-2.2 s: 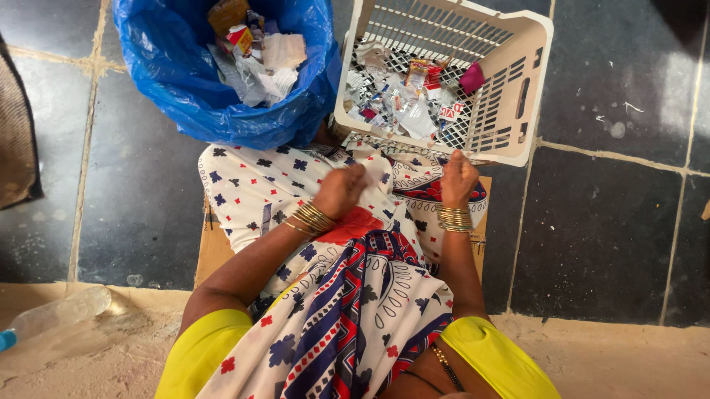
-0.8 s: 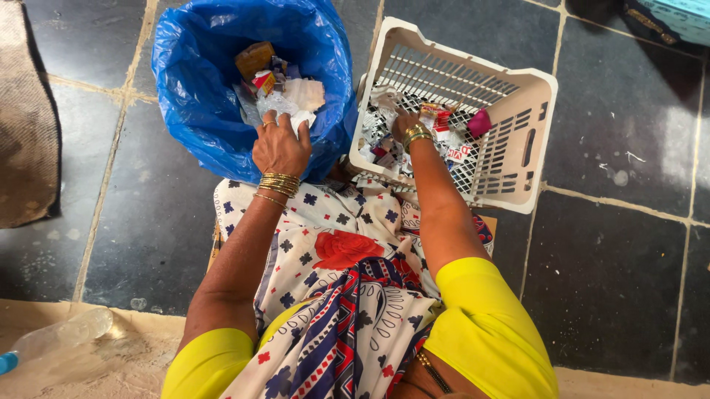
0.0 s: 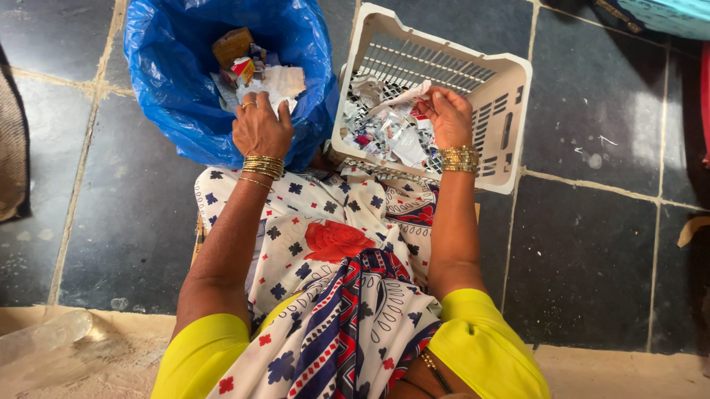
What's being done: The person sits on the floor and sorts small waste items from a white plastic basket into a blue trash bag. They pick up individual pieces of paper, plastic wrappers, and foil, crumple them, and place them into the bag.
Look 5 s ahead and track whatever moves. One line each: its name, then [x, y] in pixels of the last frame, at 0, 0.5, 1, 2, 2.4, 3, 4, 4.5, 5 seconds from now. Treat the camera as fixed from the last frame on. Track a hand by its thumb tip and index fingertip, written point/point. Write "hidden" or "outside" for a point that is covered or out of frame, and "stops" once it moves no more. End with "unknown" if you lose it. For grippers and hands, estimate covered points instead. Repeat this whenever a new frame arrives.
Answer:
thin white sheet: [402, 98] [395, 123] [396, 159] [385, 180] [387, 174] [393, 174] [390, 184] [383, 171] [389, 167]
left hand: [285, 104]/[266, 98] [380, 148]/[359, 110] [379, 159]/[381, 137] [376, 183]/[372, 148] [371, 171]/[375, 159] [380, 169]/[381, 170] [373, 165]/[383, 156] [380, 172]/[374, 149] [376, 173]/[376, 161]
right hand: [437, 94]/[430, 90] [441, 129]/[434, 115] [437, 135]/[441, 120] [395, 163]/[386, 161] [401, 168]/[393, 160] [394, 175]/[386, 170] [413, 181]/[402, 177] [415, 169]/[401, 154] [395, 175]/[392, 171]

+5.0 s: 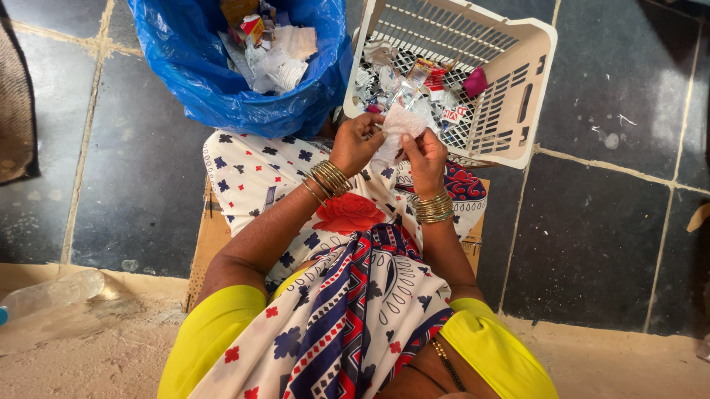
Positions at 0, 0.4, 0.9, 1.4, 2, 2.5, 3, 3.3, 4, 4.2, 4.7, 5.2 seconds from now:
thin white sheet: [399, 129] [399, 144] [399, 141] [393, 138] [394, 139] [389, 136] [386, 139] [388, 141] [396, 143] [391, 140] [380, 144] [377, 146]
left hand: [385, 134]/[386, 122] [378, 137]/[389, 133] [387, 143]/[391, 125] [383, 131]/[382, 133] [387, 137]/[384, 138] [379, 132]/[376, 131] [382, 136]/[379, 132] [385, 139]/[384, 133] [379, 135]/[389, 136] [385, 135]/[384, 140] [373, 148]/[369, 148] [376, 149]/[376, 144]
right hand: [405, 137]/[402, 133] [413, 147]/[402, 136] [403, 142]/[404, 131] [405, 139]/[398, 132] [391, 145]/[392, 135] [417, 135]/[404, 130] [403, 139]/[396, 136] [401, 138]/[399, 135] [407, 143]/[400, 137] [402, 141]/[393, 141] [408, 144]/[409, 138] [385, 156]/[386, 148]

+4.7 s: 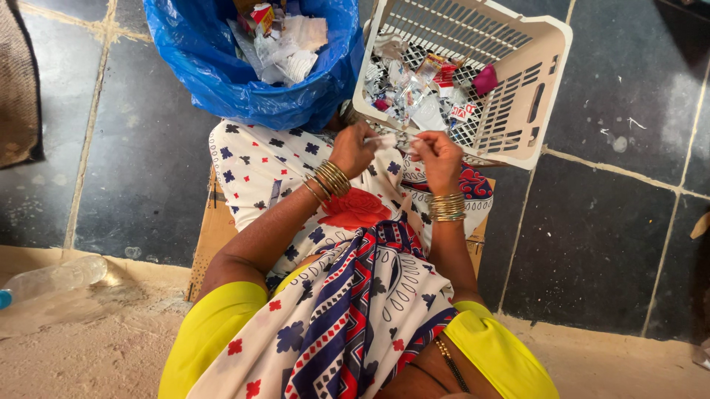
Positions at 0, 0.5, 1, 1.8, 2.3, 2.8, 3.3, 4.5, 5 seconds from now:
thin white sheet: [387, 141] [384, 143] [378, 155] [376, 166] [323, 88] [287, 51] stops
narrow torn white strip: hidden hidden hidden hidden [414, 171] [423, 169] [355, 61] hidden hidden
left hand: [380, 144]/[376, 144] [383, 146]/[383, 141] [383, 155]/[383, 158] [378, 165]/[375, 162] [315, 88]/[316, 90] [281, 51]/[263, 23] [290, 56]/[280, 69] [292, 56]/[280, 74] [291, 55]/[278, 75]
right hand: [415, 142]/[417, 136] [392, 153]/[393, 145] [381, 159]/[385, 149] [388, 167]/[382, 161] [424, 163]/[418, 155] [429, 167]/[424, 145] [363, 61]/[362, 32] [381, 84]/[374, 70] [381, 83]/[385, 80]

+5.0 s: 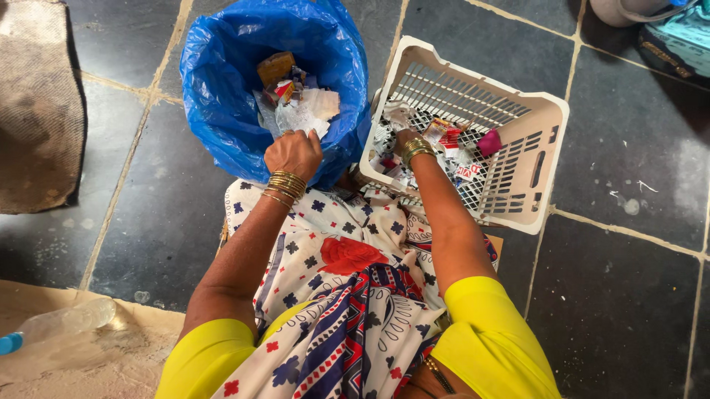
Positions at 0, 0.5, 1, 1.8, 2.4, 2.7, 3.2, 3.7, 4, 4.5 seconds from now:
pale wrapper with black lettering: hidden [416, 137] [411, 166] [405, 189] [405, 213] [402, 208] [408, 212] [403, 211] [407, 219] [430, 219]
left hand: [314, 132]/[302, 147] [317, 131]/[305, 140] [351, 140]/[342, 125] [395, 179]/[390, 188] [400, 211]/[395, 207] [399, 209]/[388, 211] [401, 213]/[395, 211] [396, 208]/[388, 209] [403, 220]/[396, 217] [398, 228]/[389, 229]
right hand: [395, 146]/[399, 143] [421, 137]/[430, 121] [429, 154]/[426, 153] [411, 196]/[406, 189] [402, 221]/[407, 217] [410, 216]/[410, 211] [412, 221]/[411, 205] [411, 221]/[412, 214] [407, 220]/[407, 213] [438, 207]/[438, 204]

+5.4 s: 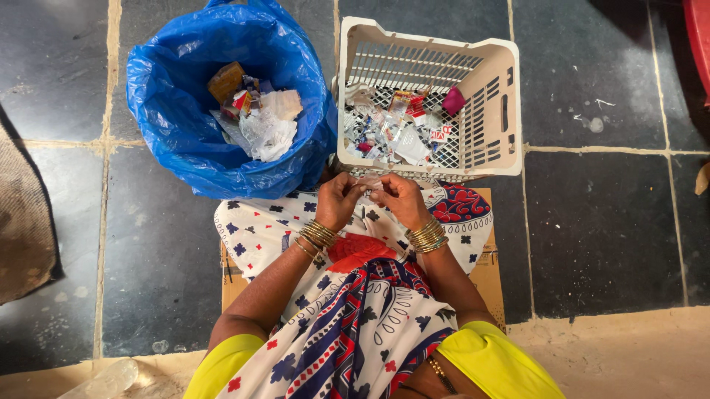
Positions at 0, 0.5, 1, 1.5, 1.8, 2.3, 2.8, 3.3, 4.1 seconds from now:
pale wrapper with black lettering: [369, 185] [373, 194] [374, 187] [374, 189] [374, 188] [374, 189] [370, 190] [362, 182] [380, 204]
left hand: [364, 187]/[357, 189] [371, 194]/[365, 194] [367, 191]/[360, 185] [363, 187]/[359, 186] [371, 191]/[364, 190] [377, 195]/[369, 180] [363, 184]/[358, 183] [353, 172]/[346, 174] [373, 197]/[363, 197]

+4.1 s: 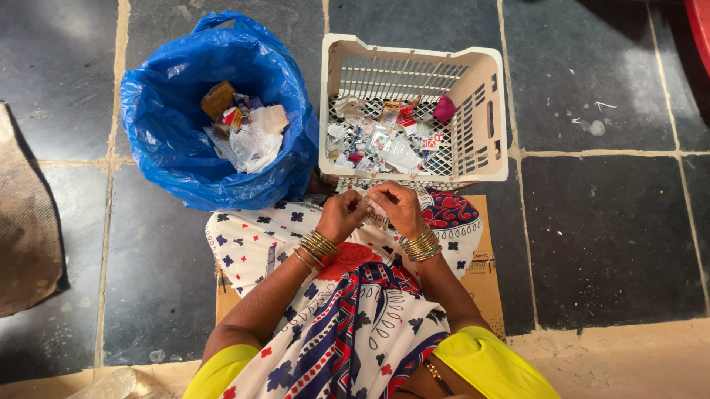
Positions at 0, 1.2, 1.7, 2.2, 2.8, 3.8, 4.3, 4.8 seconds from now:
pale wrapper with black lettering: [376, 213] [397, 189] [382, 182] [370, 169] [333, 186] [262, 135] [259, 132] [256, 129]
small pink wrapper: [355, 157] [355, 157] [355, 157] [355, 157] [355, 157] [355, 157] [355, 157] [348, 137]
left hand: [369, 207]/[359, 207] [362, 199]/[355, 206] [371, 173]/[367, 176] [355, 164]/[354, 169] [332, 186]/[325, 191] [254, 138]/[249, 145] [253, 138]/[248, 149] [252, 134]/[245, 139]
right hand: [373, 193]/[371, 192] [396, 174]/[396, 172] [381, 165]/[384, 168] [386, 169]/[382, 166] [363, 195]/[363, 193] [410, 129]/[413, 129] [358, 137]/[359, 136] [348, 161]/[351, 160]

